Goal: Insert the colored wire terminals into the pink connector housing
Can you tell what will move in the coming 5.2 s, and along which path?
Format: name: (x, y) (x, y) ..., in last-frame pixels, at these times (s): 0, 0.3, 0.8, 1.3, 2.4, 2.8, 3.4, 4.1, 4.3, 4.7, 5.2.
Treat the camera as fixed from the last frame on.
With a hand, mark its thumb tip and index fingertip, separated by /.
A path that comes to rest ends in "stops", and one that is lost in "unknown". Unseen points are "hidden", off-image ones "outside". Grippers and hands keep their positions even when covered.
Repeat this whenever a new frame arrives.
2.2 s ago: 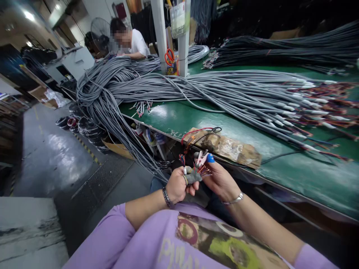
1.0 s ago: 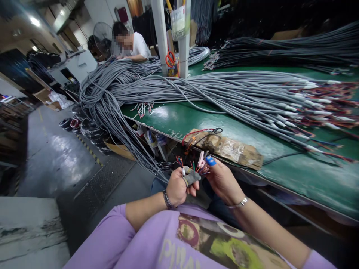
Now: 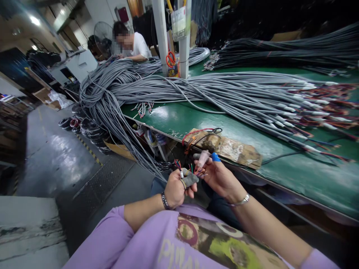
left hand: (197, 174)/(193, 180) (198, 173)/(194, 177) (198, 171)/(193, 175) (199, 174)/(195, 178) (198, 171)/(195, 179) (198, 171)/(195, 178) (198, 175)/(194, 182) (201, 180)/(196, 187) (198, 177)/(195, 187) (198, 169)/(194, 176) (200, 169)/(196, 176)

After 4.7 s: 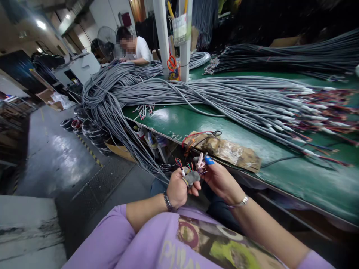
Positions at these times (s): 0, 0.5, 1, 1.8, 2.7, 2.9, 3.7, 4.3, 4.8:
left hand: (198, 171)/(193, 178) (199, 171)/(195, 178) (199, 175)/(194, 181) (199, 178)/(196, 187) (189, 174)/(188, 179) (192, 174)/(190, 181) (201, 174)/(198, 181) (196, 174)/(195, 182) (199, 172)/(196, 178)
right hand: (207, 157)/(200, 163) (209, 154)/(196, 163) (210, 161)/(197, 171) (199, 178)/(199, 181) (199, 176)/(200, 181) (209, 164)/(202, 173) (209, 154)/(198, 161) (206, 158)/(200, 164) (208, 157)/(200, 165)

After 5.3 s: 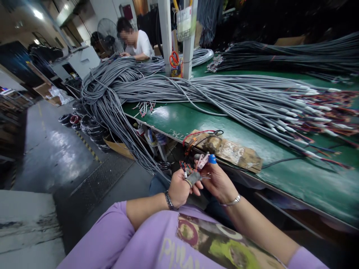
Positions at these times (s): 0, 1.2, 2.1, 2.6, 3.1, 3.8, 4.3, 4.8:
left hand: (200, 172)/(198, 177) (203, 182)/(200, 190) (197, 174)/(198, 182) (202, 171)/(200, 179) (200, 176)/(198, 185) (197, 170)/(198, 175) (196, 175)/(195, 181) (202, 183)/(198, 190)

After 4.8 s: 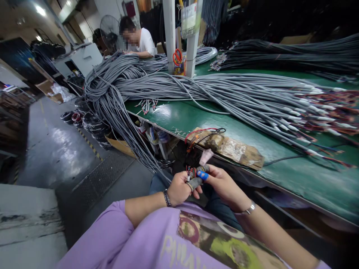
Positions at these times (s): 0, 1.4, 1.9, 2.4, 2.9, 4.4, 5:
gray cable end with colored wires: (192, 176) (194, 169) (191, 172) (191, 174) (187, 170) (190, 173) (189, 171)
left hand: (204, 179)/(200, 186) (206, 170)/(202, 178) (202, 171)/(198, 179) (201, 175)/(196, 183) (194, 169)/(194, 176) (200, 172)/(197, 178) (199, 172)/(196, 170)

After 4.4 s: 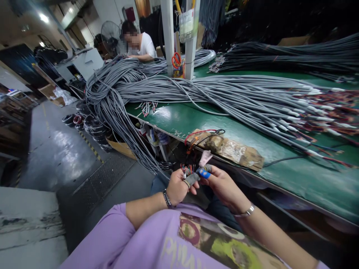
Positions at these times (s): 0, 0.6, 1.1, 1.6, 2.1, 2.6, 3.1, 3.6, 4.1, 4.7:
gray cable end with colored wires: (190, 175) (189, 173) (193, 172) (190, 173) (190, 175) (197, 192) (198, 191) (195, 187) (193, 180) (189, 176)
left hand: (200, 174)/(197, 180) (198, 174)/(196, 171) (203, 173)/(200, 172) (198, 173)/(198, 173) (197, 179)/(201, 180) (209, 197)/(203, 193) (205, 192)/(200, 195) (203, 187)/(197, 192) (201, 180)/(196, 188) (195, 176)/(191, 182)
right hand: (201, 173)/(202, 174) (210, 154)/(201, 162) (212, 150)/(199, 156) (218, 153)/(204, 161) (201, 180)/(201, 176) (205, 189)/(205, 190) (207, 193)/(209, 194) (204, 185)/(200, 182) (197, 175)/(198, 178) (194, 174)/(196, 176)

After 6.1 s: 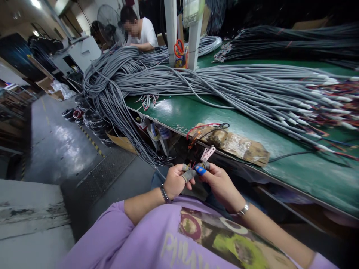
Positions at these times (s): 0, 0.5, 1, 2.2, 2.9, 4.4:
gray cable end with colored wires: (191, 171) (193, 171) (201, 168) (204, 169) stops
left hand: (196, 170)/(192, 176) (197, 170)/(190, 175) (206, 167)/(200, 169) (208, 170)/(200, 173) (209, 170)/(202, 172) (208, 168)/(199, 174)
right hand: (196, 167)/(197, 170) (213, 156)/(205, 162) (213, 144)/(204, 153) (214, 145)/(202, 151) (214, 146)/(202, 153) (215, 147)/(205, 156)

